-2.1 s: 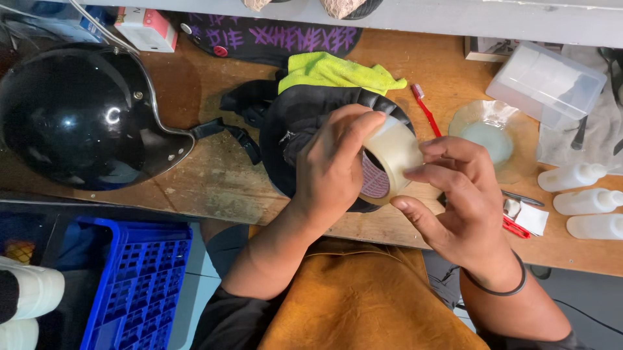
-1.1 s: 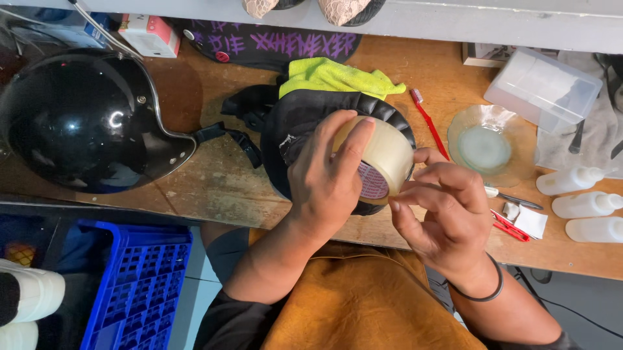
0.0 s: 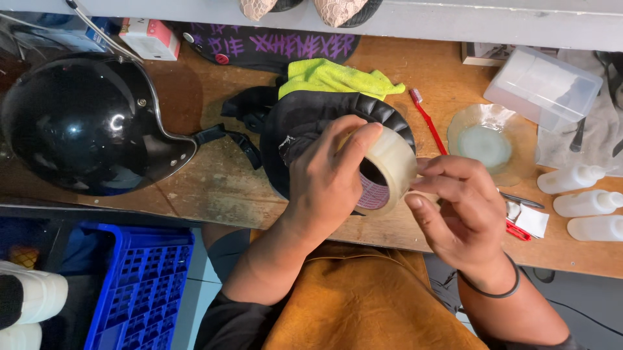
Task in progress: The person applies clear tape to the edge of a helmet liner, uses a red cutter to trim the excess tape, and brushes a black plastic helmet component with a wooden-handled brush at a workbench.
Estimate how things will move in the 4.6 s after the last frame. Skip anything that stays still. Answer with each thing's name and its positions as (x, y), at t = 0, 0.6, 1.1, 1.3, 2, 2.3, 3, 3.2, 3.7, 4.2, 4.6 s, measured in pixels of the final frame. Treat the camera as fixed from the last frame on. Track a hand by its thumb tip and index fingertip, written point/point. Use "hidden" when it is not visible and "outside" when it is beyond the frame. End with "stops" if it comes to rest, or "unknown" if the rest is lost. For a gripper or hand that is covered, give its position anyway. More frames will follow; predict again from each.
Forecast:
roll of clear tape: (380, 169) (385, 185) (388, 195) (389, 198) (388, 175) (384, 171) (386, 173) (382, 167) (380, 164) (384, 173) (390, 192)
left hand: (346, 140)/(376, 128) (357, 162)/(385, 145) (390, 167)/(401, 159) (394, 170)/(404, 165) (408, 205)/(417, 163) (406, 204)/(416, 165) (393, 175)/(404, 177) (397, 171)/(409, 172) (420, 186)/(401, 138) (426, 195)/(403, 156) (423, 230)/(411, 171)
right hand: (414, 195)/(417, 188) (417, 197)/(411, 194) (427, 191)/(422, 202) (433, 185)/(426, 197) (435, 174)/(429, 178) (439, 179)/(431, 187) (421, 185)/(449, 167) (404, 180)/(403, 161) (416, 155)/(411, 169) (421, 163)/(413, 178) (430, 164)/(424, 178)

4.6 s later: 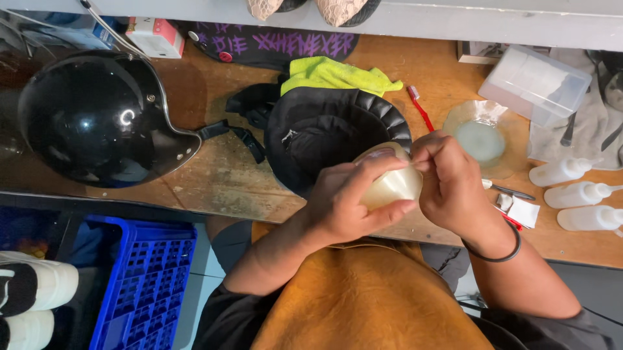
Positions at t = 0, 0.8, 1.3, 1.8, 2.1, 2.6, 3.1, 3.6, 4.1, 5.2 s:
roll of clear tape: (387, 178) (377, 163) (380, 171) (455, 218) (440, 210) (421, 251) (401, 244) (396, 229) (393, 226) (403, 236)
white foam helmet liner with black padding: (337, 144) (337, 144) (337, 144) (337, 144) (342, 145) (381, 155) (366, 154) (368, 142) (363, 146) (362, 147)
left hand: (417, 211)/(406, 156) (415, 201)/(396, 155) (425, 213)/(390, 150) (397, 215)/(392, 171) (383, 200)/(387, 158) (382, 216)/(371, 183) (366, 192)/(348, 136) (359, 196)/(357, 165) (353, 189)/(359, 182) (373, 185)/(341, 160)
right hand: (424, 153)/(419, 165) (437, 160)/(433, 161) (473, 175)/(449, 176) (485, 198)/(487, 203) (487, 200)/(480, 210) (440, 207)/(435, 215) (408, 175)/(407, 180) (384, 161)/(384, 168) (380, 149)/(383, 154) (375, 168)/(373, 164)

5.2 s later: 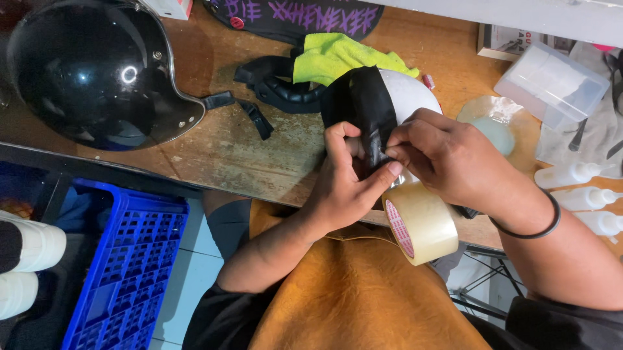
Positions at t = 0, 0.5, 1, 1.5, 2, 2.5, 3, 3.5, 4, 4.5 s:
roll of clear tape: (421, 223) (416, 211) (411, 194) (421, 206) (419, 212) (428, 196) (423, 166) (401, 117) (407, 120) (399, 128)
white foam helmet liner with black padding: (383, 128) (382, 125) (371, 118) (374, 118) (369, 117) (368, 118) (363, 125) (344, 109) (358, 115) (358, 117)
left hand: (395, 168)/(363, 138) (389, 150)/(385, 142) (376, 131)/(365, 113) (387, 136)/(371, 122) (357, 115)/(352, 104) (335, 105)/(339, 98) (295, 79)/(332, 76) (335, 116)/(323, 101) (325, 98)/(329, 97) (334, 91)/(333, 88)
right hand: (397, 150)/(396, 146) (410, 122)/(440, 115) (411, 240)/(430, 195) (410, 241)/(439, 202) (408, 247)/(430, 220) (414, 221)/(443, 203) (412, 159)/(429, 159) (387, 112)/(398, 104) (402, 105)/(414, 114) (393, 112)/(405, 121)

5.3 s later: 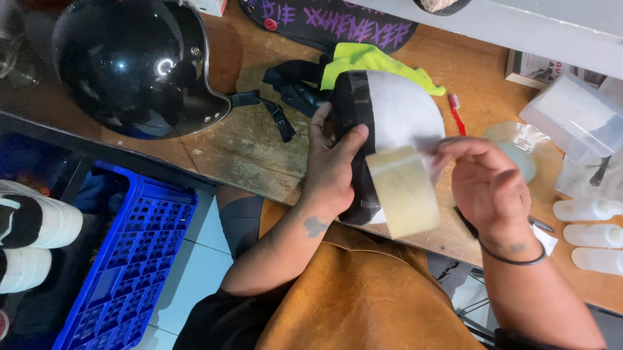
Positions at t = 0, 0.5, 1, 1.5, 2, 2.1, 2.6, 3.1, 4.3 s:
roll of clear tape: (403, 192) (412, 258) (439, 243) (439, 178) (438, 190) (433, 191) (414, 167) (426, 184) (431, 188)
white foam helmet liner with black padding: (387, 141) (405, 160) (382, 155) (387, 114) (395, 105) (392, 100) (376, 92) (377, 105) (380, 114)
left hand: (360, 129)/(331, 106) (387, 183)/(376, 130) (424, 202)/(394, 142) (381, 135)/(354, 99) (379, 103)/(363, 75) (374, 97)/(360, 70) (372, 88)/(341, 60) (353, 76)/(327, 63) (372, 94)/(368, 96)
right hand: (515, 174)/(446, 152) (454, 179)/(452, 135) (457, 162)/(435, 120) (512, 204)/(441, 181) (440, 214)/(465, 223) (432, 204)/(468, 223) (410, 169)/(451, 189) (416, 194)/(463, 206) (420, 202)/(448, 195)

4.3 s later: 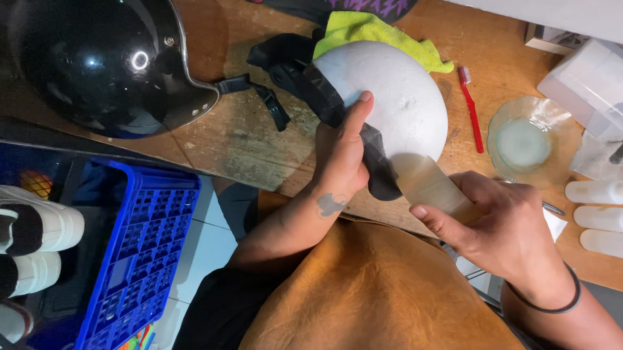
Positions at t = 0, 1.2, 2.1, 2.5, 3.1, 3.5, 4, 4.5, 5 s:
roll of clear tape: (433, 194) (440, 191) (455, 193) (467, 203) (478, 214) (460, 198) (410, 158) (397, 156) (439, 178)
white foam helmet liner with black padding: (378, 114) (376, 108) (373, 107) (383, 114) (391, 130) (375, 121) (341, 94) (332, 91) (363, 105)
left hand: (368, 95)/(364, 90) (336, 65)/(343, 63) (367, 106)/(370, 103) (356, 100)/(355, 95) (329, 99)/(346, 87) (310, 89)/(331, 81) (241, 111)/(288, 79) (330, 105)/(328, 92) (330, 96)/(336, 88)
right hand: (421, 212)/(451, 201) (428, 220)/(448, 180) (436, 229)/(458, 187) (445, 236)/(470, 180) (458, 229)/(488, 197) (448, 230)/(456, 211) (395, 178)/(382, 156) (405, 177)/(393, 146) (436, 203)/(435, 167)

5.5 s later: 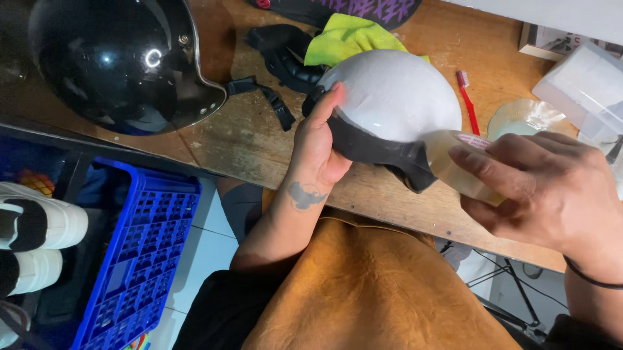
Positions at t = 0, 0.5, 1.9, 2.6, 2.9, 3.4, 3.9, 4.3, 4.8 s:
roll of clear tape: (465, 167) (475, 166) (457, 166) (463, 175) (468, 184) (447, 171) (424, 154) (425, 154) (455, 173)
white foam helmet liner with black padding: (387, 116) (376, 110) (369, 110) (367, 112) (372, 115) (365, 107) (336, 99) (328, 91) (363, 104)
left hand: (340, 87)/(349, 80) (312, 80)/(328, 73) (342, 86)/(343, 82) (312, 78)/(325, 74) (316, 80)/(330, 77) (286, 84)/(329, 69) (363, 153)/(352, 136) (340, 112)/(335, 101) (317, 101)/(334, 83)
right hand: (467, 185)/(461, 150) (467, 184)/(467, 148) (453, 185)/(452, 151) (464, 202)/(464, 163) (464, 206)/(446, 169) (444, 188)/(423, 163) (418, 170)/(402, 144) (426, 176)/(410, 148) (456, 195)/(435, 163)

